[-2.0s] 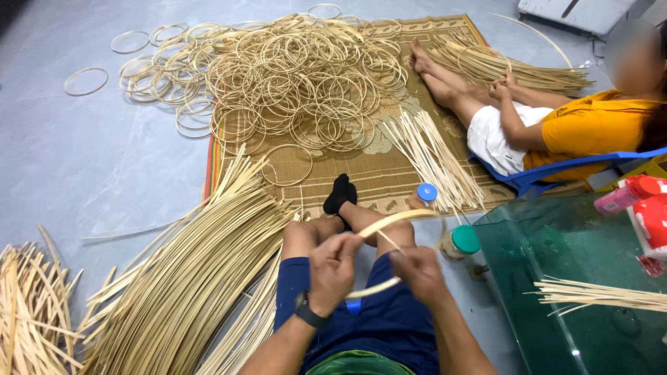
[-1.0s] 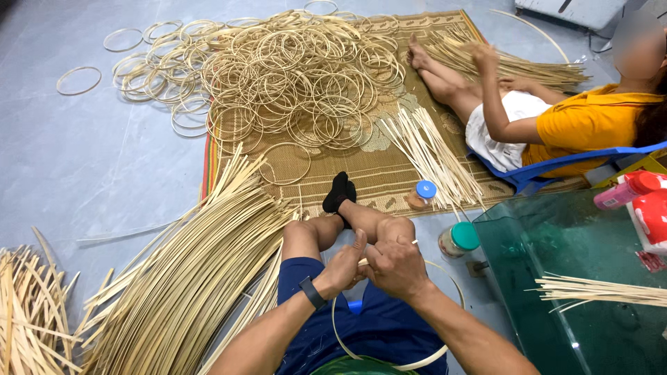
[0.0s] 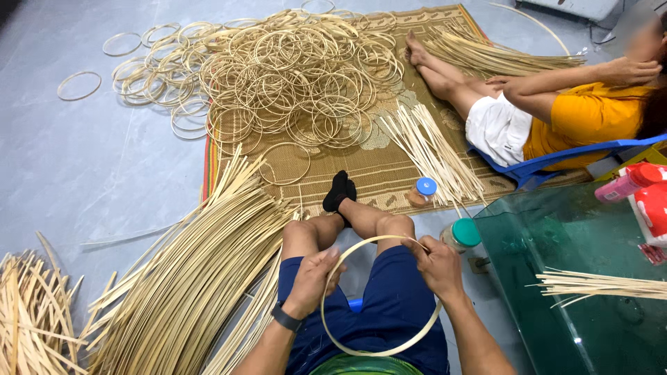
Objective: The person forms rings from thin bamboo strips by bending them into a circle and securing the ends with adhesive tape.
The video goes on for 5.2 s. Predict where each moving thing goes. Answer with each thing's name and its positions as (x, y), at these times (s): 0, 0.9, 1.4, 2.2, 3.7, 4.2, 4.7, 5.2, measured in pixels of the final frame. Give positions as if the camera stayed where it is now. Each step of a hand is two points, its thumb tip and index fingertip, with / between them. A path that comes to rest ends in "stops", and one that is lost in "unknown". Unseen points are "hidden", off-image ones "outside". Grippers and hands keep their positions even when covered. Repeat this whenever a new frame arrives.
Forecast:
bamboo ring: (380, 296) (365, 257) (368, 236) (362, 243) (324, 243) hidden hidden hidden
short thin binding strip: (404, 244) (452, 242) (453, 252) (447, 236) hidden hidden (388, 253) (393, 259)
left hand: (333, 250)/(337, 271) (290, 225)/(299, 243) (289, 227)/(301, 237) (290, 213)/(296, 232) (267, 213)/(279, 225) (260, 296)/(239, 286) (286, 307)/(272, 300) (284, 302)/(273, 299)
right hand: (404, 241)/(419, 258) (441, 229)/(416, 233) (449, 238)/(424, 241) (442, 223)/(433, 246) (373, 212)/(368, 208) (351, 216)/(357, 213) (390, 251)/(392, 246) (393, 257)/(396, 252)

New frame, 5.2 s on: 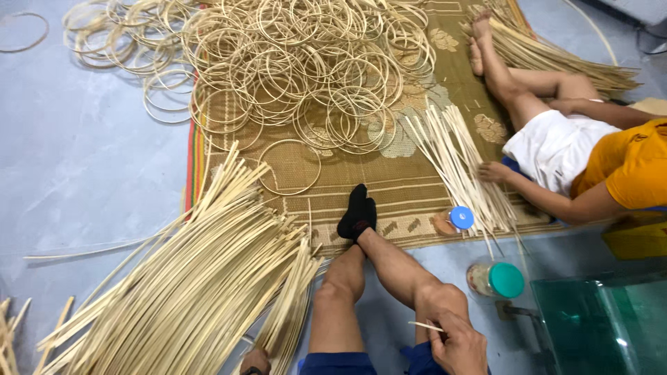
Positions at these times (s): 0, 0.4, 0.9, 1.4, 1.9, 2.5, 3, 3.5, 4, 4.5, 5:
flat bamboo strip: hidden hidden (289, 279) (381, 348) outside outside outside outside outside outside outside
short thin binding strip: (428, 326) (430, 329) (504, 328) (607, 327) outside (544, 366) outside outside outside outside hidden
left hand: (280, 343)/(267, 335) (285, 340)/(274, 335) (270, 315)/(272, 310) (273, 374)/(269, 373) outside/(173, 371) outside (324, 342)/(336, 349) (393, 369)/outside outside outside (366, 368)/outside
right hand: (428, 323)/(432, 316) (431, 327)/(433, 318) (441, 302)/(433, 304) (563, 298)/(603, 287) (664, 355)/outside (499, 336)/(498, 318) outside outside outside outside (436, 351)/(438, 349)

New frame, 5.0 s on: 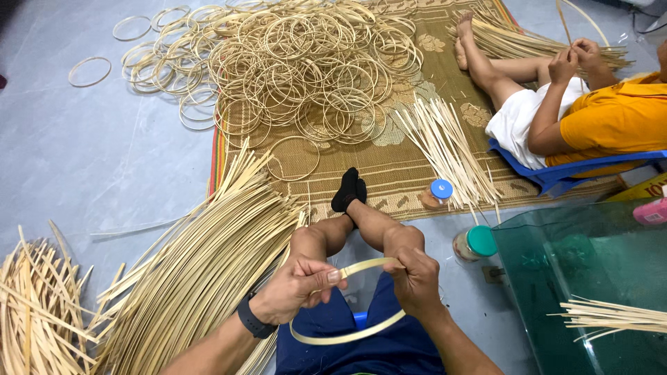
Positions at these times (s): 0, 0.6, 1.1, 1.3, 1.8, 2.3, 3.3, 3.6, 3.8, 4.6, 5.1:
flat bamboo strip: (352, 301) (359, 281) (362, 273) (361, 274) (356, 276) (351, 282) (351, 285) (351, 284) (349, 284) (337, 255) (340, 181)
short thin binding strip: hidden hidden (428, 238) (427, 238) (424, 234) (417, 238) (417, 239) (417, 239) (415, 239) (434, 218) (386, 227)
left hand: (335, 275)/(341, 285) (306, 275)/(318, 285) (294, 278)/(308, 289) (295, 282)/(310, 293) (290, 284)/(307, 295) (286, 291)/(301, 301) (286, 294)/(302, 304) (285, 294)/(300, 305) (282, 295)/(298, 305) (274, 272)/(291, 279) (319, 230)/(328, 224)
right hand: (387, 261)/(396, 268) (434, 239)/(419, 260) (439, 239)/(413, 249) (437, 239)/(412, 250) (429, 241)/(404, 254) (422, 246)/(398, 258) (422, 248)/(398, 261) (422, 248)/(397, 261) (419, 247)/(395, 260) (430, 236)/(418, 226) (394, 246)/(387, 236)

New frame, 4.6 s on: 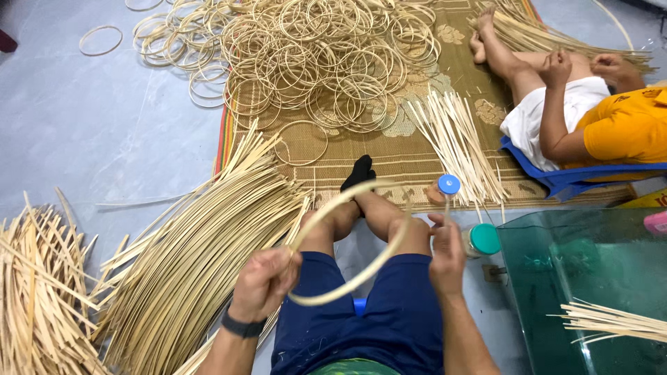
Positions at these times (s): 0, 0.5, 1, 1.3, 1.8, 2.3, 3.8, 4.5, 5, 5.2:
flat bamboo strip: (346, 243) (353, 168) (345, 192) (346, 197) (363, 224) (369, 214) (377, 231) (351, 231) (360, 317) (355, 308)
short thin binding strip: (447, 211) (398, 218) (348, 224) (344, 232) (351, 239) (355, 254) (324, 239) hidden hidden hidden
left hand: (282, 256)/(298, 264) (329, 217)/(339, 211) (328, 223)/(336, 223) (328, 228)/(333, 232) (350, 255)/(356, 253) (345, 243)/(351, 248) (362, 272)/(365, 279) (308, 255)/(303, 243) (338, 266)/(339, 259) (327, 249)/(330, 247)
right hand: (442, 229)/(429, 219) (405, 238)/(399, 227) (358, 231)/(358, 229) (355, 241)/(355, 241) (367, 239)/(367, 234) (369, 289)/(364, 288) (365, 239)/(360, 251) (313, 245)/(304, 240) (336, 240)/(340, 235) (338, 256)/(338, 248)

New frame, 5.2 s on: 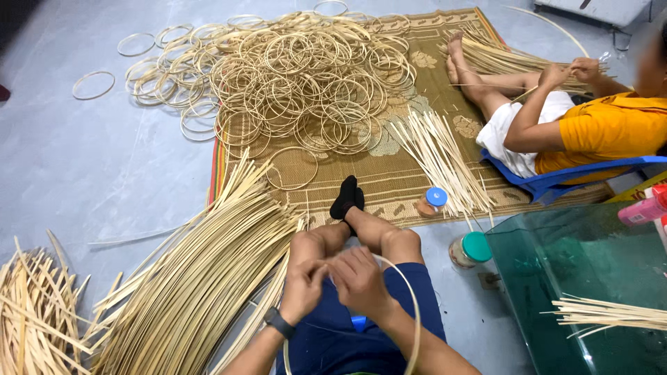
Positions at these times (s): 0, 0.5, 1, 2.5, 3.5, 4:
flat bamboo strip: (352, 323) (288, 303) (275, 310) (346, 243) (378, 264) (400, 287)
left hand: (322, 267)/(325, 264) (332, 263)/(337, 264) (330, 255)/(339, 267) (310, 226)/(309, 222) (356, 261)/(354, 252) (350, 249)/(352, 251)
right hand: (333, 271)/(332, 263) (340, 271)/(336, 267) (341, 264)/(345, 268) (428, 264)/(417, 264) (358, 268)/(355, 271) (372, 242)/(371, 238)

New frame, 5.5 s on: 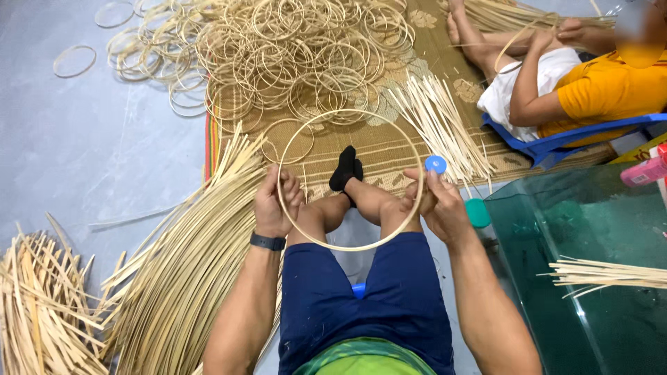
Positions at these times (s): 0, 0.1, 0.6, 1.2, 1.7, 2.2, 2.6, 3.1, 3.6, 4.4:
flat bamboo strip: (350, 180) (356, 187) (360, 234) (322, 244) hidden hidden hidden hidden hidden hidden
flat bamboo strip: hidden hidden hidden hidden hidden hidden hidden (303, 245) (367, 263) (368, 256)
left hand: (265, 165)/(279, 176) (275, 165)/(288, 173) (315, 181)/(317, 201) (262, 210)/(277, 217) (287, 274)/(274, 266) (291, 270)/(280, 265) (285, 272)/(279, 273) (292, 264)/(295, 267) (307, 292)/(307, 298) (166, 249)/(179, 247)
right hand: (438, 172)/(413, 175) (434, 170)/(408, 177) (389, 167)/(392, 189) (373, 209)/(368, 211) (380, 231)/(382, 228) (396, 244)/(395, 238) (395, 245)/(397, 238) (388, 233)/(389, 219) (509, 197)/(533, 188) (523, 187)/(535, 174)

